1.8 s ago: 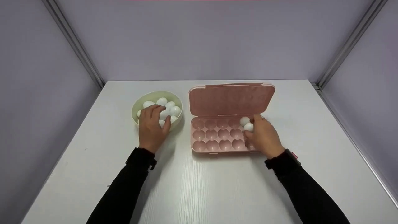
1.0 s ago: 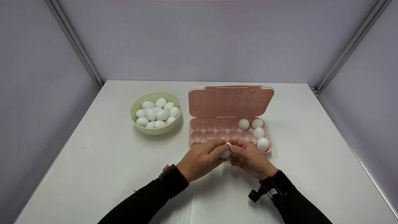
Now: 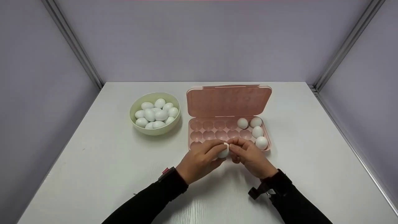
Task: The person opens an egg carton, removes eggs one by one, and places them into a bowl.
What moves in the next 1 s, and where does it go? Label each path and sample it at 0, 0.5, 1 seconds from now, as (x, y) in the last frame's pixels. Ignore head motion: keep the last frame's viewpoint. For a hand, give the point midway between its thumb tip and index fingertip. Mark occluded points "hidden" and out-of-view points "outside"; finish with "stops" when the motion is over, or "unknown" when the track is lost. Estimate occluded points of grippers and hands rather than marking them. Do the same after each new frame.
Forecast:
white egg: (223, 151) (219, 150) (209, 142)
left hand: (225, 152) (221, 151) (211, 143)

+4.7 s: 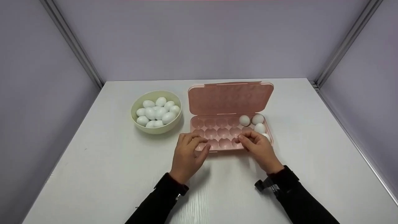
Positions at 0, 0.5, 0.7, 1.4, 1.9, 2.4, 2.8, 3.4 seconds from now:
white egg: (244, 120) (244, 120) (244, 120) (243, 120) (227, 128) (215, 145) (213, 147) (188, 131)
left hand: (207, 143) (207, 143) (207, 142) (211, 147) (214, 145) (214, 144) (215, 146) (191, 131)
right hand: (238, 138) (253, 115) (251, 109) (242, 119) (228, 127) (217, 144) (219, 147) (232, 141)

